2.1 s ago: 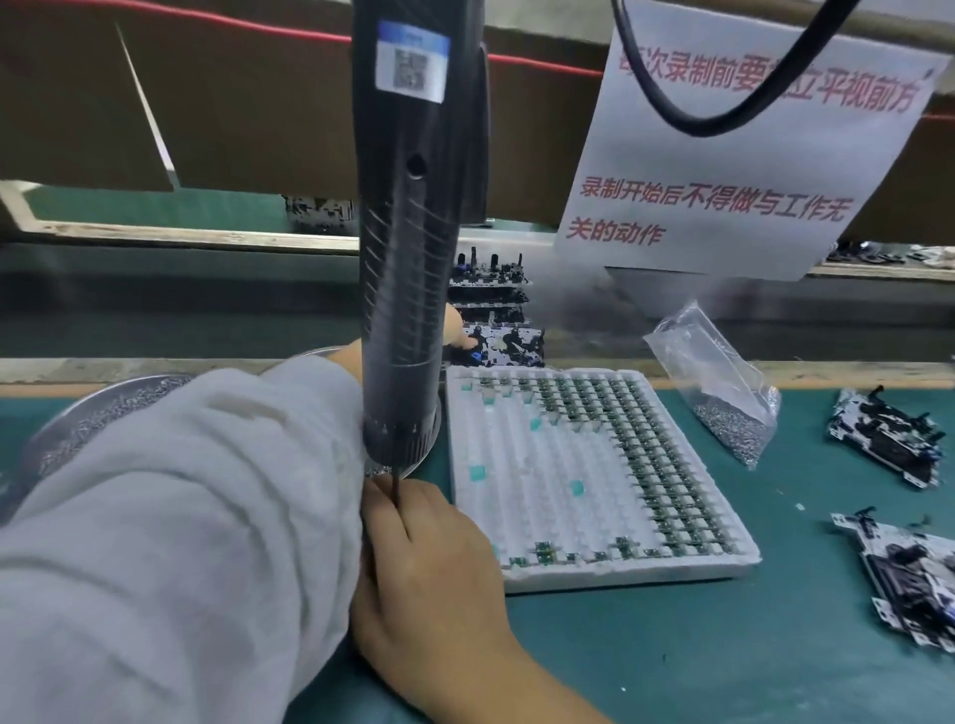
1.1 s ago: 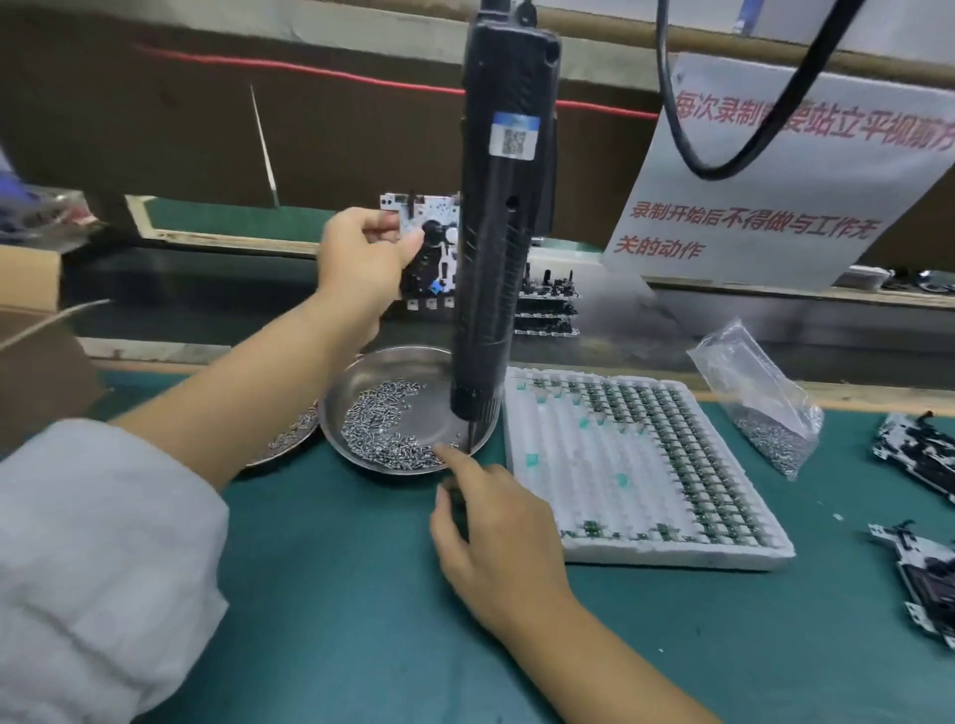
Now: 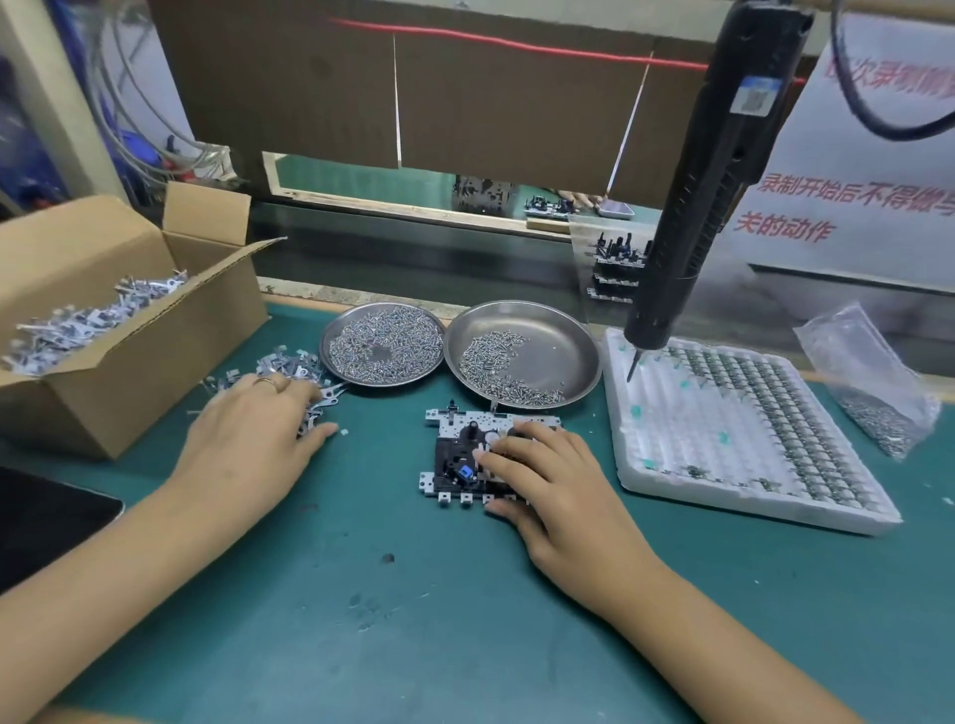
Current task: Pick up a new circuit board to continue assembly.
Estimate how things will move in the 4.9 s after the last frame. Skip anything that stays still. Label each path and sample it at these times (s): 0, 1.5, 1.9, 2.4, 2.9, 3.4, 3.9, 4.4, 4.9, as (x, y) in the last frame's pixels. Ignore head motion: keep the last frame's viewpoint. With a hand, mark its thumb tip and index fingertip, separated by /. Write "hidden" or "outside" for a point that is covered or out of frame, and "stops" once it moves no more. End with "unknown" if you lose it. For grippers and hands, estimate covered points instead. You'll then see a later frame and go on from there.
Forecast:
small flat metal lever: hidden (500, 438) (496, 444) (497, 457) (498, 462) (501, 465) (510, 459) hidden hidden
left hand: (333, 413)/(316, 389) (493, 444)/(504, 423) (493, 450)/(498, 425) (492, 450)/(495, 428) (494, 458)/(500, 431) (495, 462)/(511, 422) (504, 470)/(514, 425) (400, 364)/(403, 338) (394, 349)/(404, 341)
right hand: (493, 496)/(482, 453) (508, 437)/(499, 417) (506, 450)/(500, 433) (513, 464)/(501, 448) (529, 474)/(505, 463) (517, 470)/(505, 460) (541, 426)/(529, 429) (538, 432)/(523, 428) (536, 433)/(523, 434)

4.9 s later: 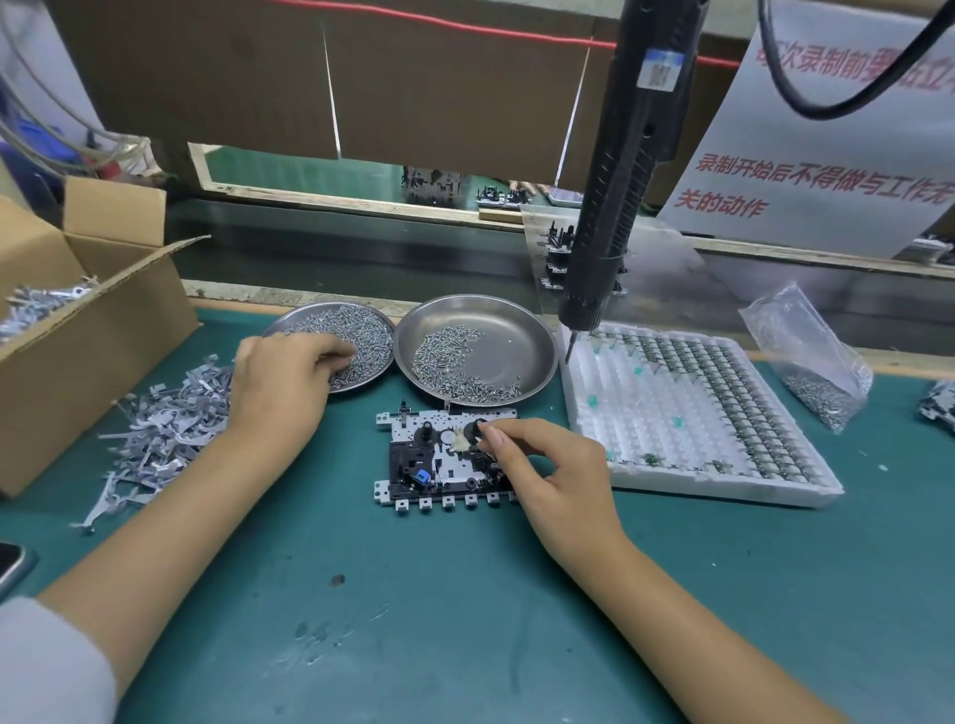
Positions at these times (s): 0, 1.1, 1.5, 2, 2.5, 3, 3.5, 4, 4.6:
left hand: (339, 351)/(349, 343) (423, 384)/(422, 372) (429, 392)/(425, 373) (436, 394)/(429, 372) (461, 413)/(455, 374) (466, 415)/(456, 382) (470, 416)/(460, 385) (444, 389)/(449, 372) (447, 400)/(447, 380)
right hand: (491, 432)/(477, 433) (482, 380)/(479, 381) (481, 365)/(479, 373) (464, 363)/(468, 359) (464, 399)/(459, 407) (467, 398)/(462, 409) (466, 399)/(461, 405) (658, 368)/(640, 368) (705, 353)/(688, 356)

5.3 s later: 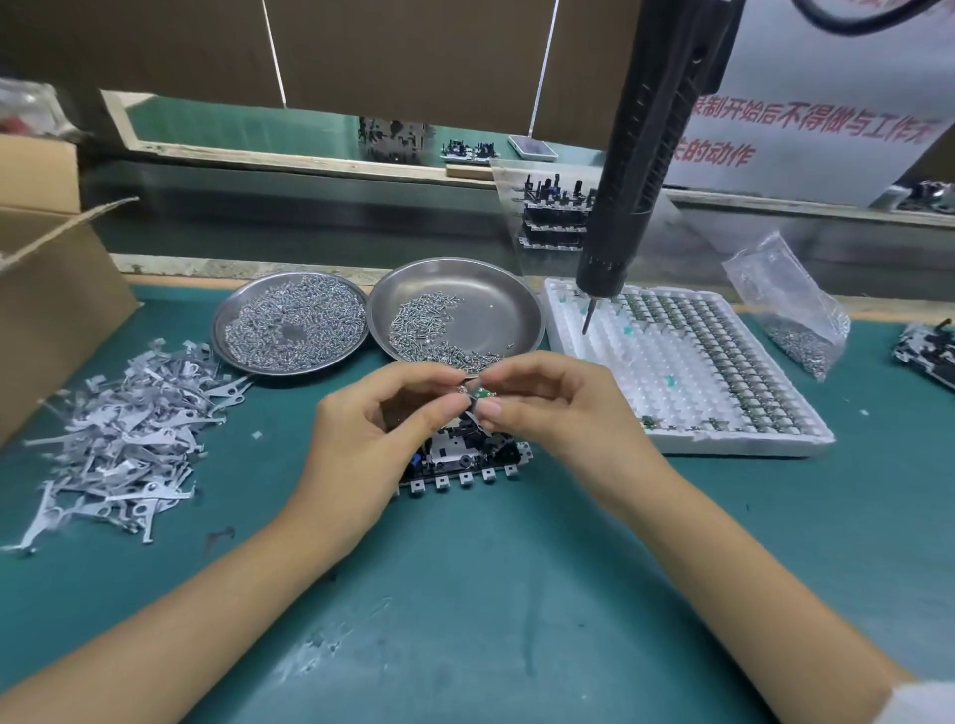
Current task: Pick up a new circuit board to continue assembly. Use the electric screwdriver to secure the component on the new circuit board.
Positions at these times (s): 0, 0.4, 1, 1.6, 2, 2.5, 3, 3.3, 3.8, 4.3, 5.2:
black and silver circuit board assembly: (458, 446) (458, 446) (458, 446) (458, 446) (458, 446) (440, 438) (442, 435) (437, 437) (432, 438) (430, 437) (438, 439)
black electric screwdriver: (649, 108) (649, 108) (649, 108) (649, 108) (649, 108) (649, 108) (555, 142) (511, 217) (503, 228) (502, 232) (550, 199)
small green component: (479, 394) (475, 394) (463, 399) (443, 448) (443, 451) (455, 448) stops
left hand: (467, 402)/(470, 374) (465, 404)/(471, 379) (467, 403)/(453, 353) (385, 387)/(405, 379) (440, 450)/(440, 419) (450, 467)/(460, 430) (449, 467)/(461, 436) (450, 468)/(453, 438) (449, 467)/(451, 441) (448, 470)/(448, 447) (456, 464)/(459, 424)
right hand: (479, 411)/(479, 382) (481, 405)/(471, 378) (470, 405)/(459, 387) (451, 459)/(438, 441) (452, 465)/(431, 447) (471, 436)/(453, 416) (506, 134)/(554, 118) (467, 215)/(495, 234) (459, 235)/(486, 252) (454, 243)/(485, 264) (527, 260)/(561, 215)

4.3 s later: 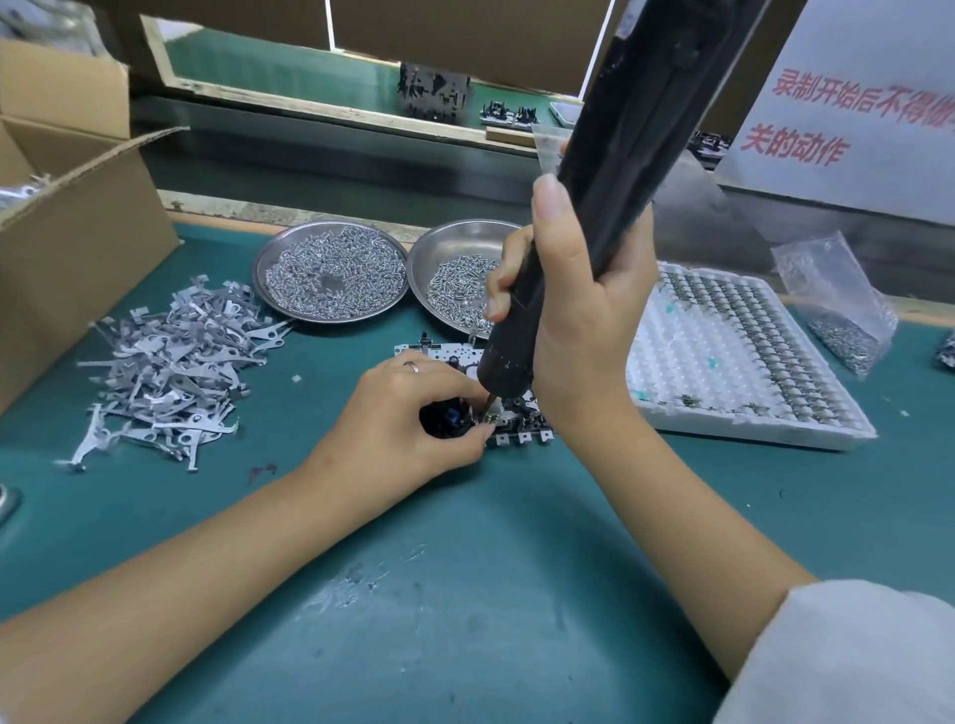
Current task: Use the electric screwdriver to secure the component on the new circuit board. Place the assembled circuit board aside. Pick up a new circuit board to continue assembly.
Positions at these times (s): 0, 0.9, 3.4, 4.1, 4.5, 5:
black and silver circuit board assembly: hidden hidden (553, 130) (452, 402) (447, 399) (454, 401)
black electric screwdriver: (609, 167) (645, 144) (753, 27) stops
small flat metal lever: hidden hidden hidden hidden (219, 420) (408, 357)
left hand: (485, 429)/(487, 407) (495, 423)/(502, 384) (547, 147)/(537, 120) (391, 442)/(351, 403) (223, 448)/(219, 438) (428, 368)/(425, 307)
right hand: (530, 189)/(559, 214) (603, 213)/(637, 171) (570, 342)/(553, 291) (480, 443)/(468, 393) (474, 448)/(465, 383) (491, 370)/(467, 319)

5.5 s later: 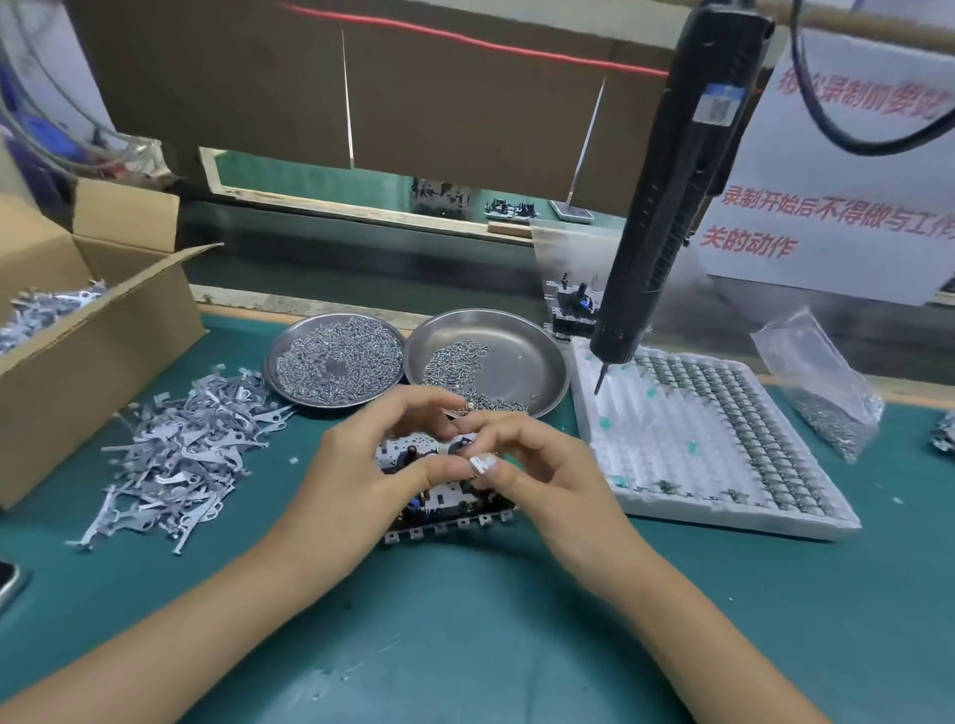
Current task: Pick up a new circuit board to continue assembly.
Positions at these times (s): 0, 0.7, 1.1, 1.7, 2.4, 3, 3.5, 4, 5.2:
small flat metal lever: (480, 464) (449, 478) (445, 482) (446, 493) hidden hidden hidden hidden hidden
left hand: (482, 473)/(476, 410) (451, 467)/(454, 464) (450, 468)/(450, 465) (461, 493)/(463, 482) (354, 380)/(355, 362) (343, 352)/(340, 356) (432, 391)/(435, 355) (469, 421)/(461, 373) (447, 403)/(448, 385)
right hand: (468, 460)/(464, 459) (469, 479)/(455, 463) (472, 475)/(452, 462) (468, 494)/(452, 474) (503, 393)/(489, 368) (507, 382)/(499, 384) (490, 396)/(486, 391) (483, 415)/(467, 409) (726, 389)/(688, 375)

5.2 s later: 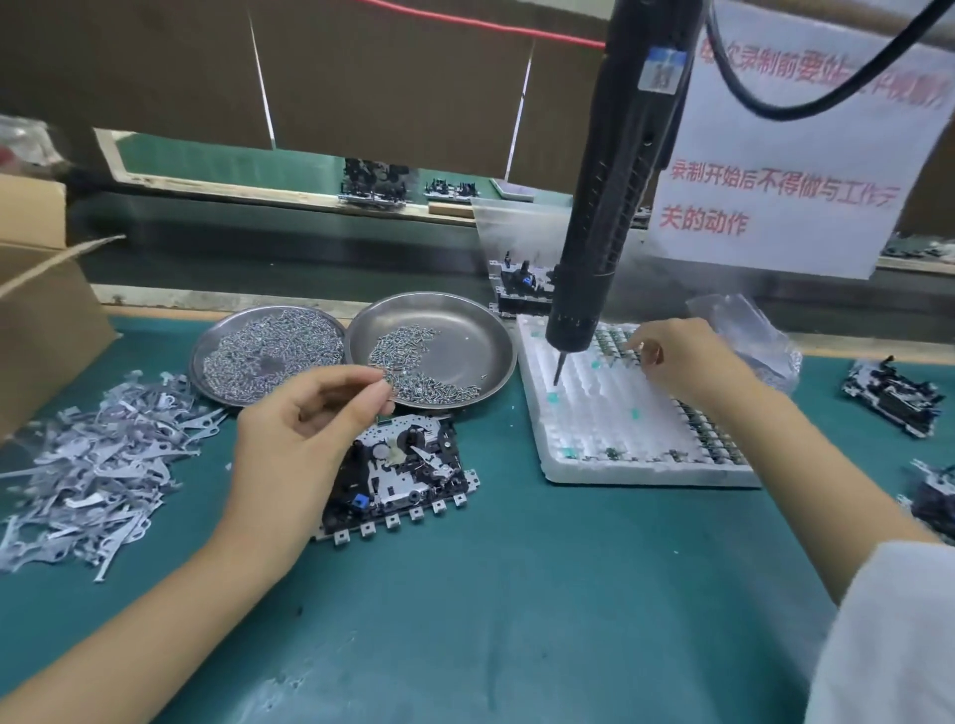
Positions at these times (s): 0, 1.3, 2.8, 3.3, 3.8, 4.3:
black electric screwdriver: (624, 157) (624, 157) (624, 157) (624, 157) (624, 157) (491, 214)
small green component: (636, 349) (430, 420) (392, 491) (389, 491) (400, 490) (401, 488)
left hand: (387, 390)/(388, 372) (426, 431)/(429, 401) (358, 424)/(372, 422) (398, 512)/(398, 457) (403, 506)/(409, 472) (405, 505)/(411, 471)
right hand: (664, 355)/(629, 345) (436, 439)/(431, 406) (398, 497)/(388, 486) (406, 498)/(393, 485) (522, 367)/(523, 325) (454, 221)/(488, 218)

